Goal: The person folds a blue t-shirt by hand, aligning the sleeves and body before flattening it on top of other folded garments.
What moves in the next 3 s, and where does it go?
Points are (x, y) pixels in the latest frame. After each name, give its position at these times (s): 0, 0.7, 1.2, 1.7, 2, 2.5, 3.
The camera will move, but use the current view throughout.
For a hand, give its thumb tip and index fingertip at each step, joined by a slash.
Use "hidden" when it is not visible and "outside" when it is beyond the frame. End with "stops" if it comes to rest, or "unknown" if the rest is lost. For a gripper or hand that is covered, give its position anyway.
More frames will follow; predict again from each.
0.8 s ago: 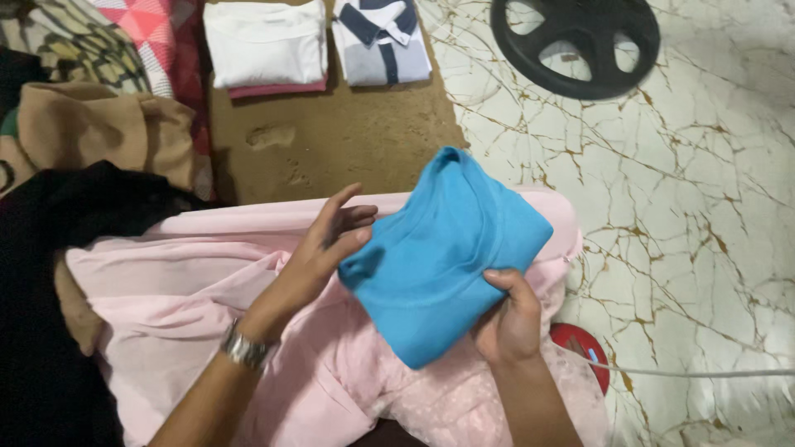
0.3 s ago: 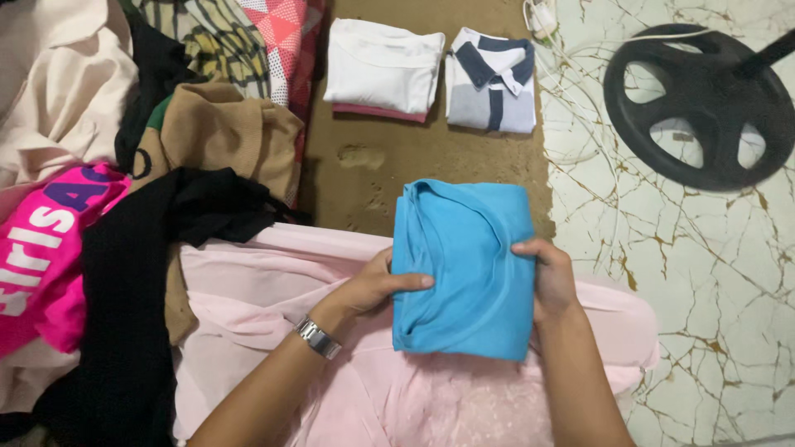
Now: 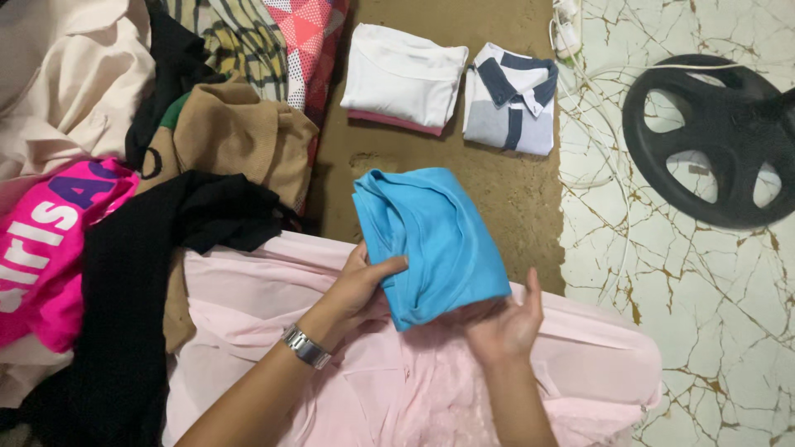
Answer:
blue t-shirt: (430, 246) (432, 149) (401, 76) (410, 79) (405, 66) stops
left hand: (409, 260)/(408, 237) (360, 107)/(387, 131) (357, 66)/(354, 59) (364, 72)/(353, 51) (385, 52)/(383, 34) (362, 84)/(366, 62) (348, 70)/(347, 63)
right hand: (533, 269)/(478, 255) (465, 153)/(461, 148) (436, 97)/(457, 86) (445, 105)/(464, 98) (432, 58)/(448, 36) (404, 80)/(421, 51) (404, 79)/(421, 50)

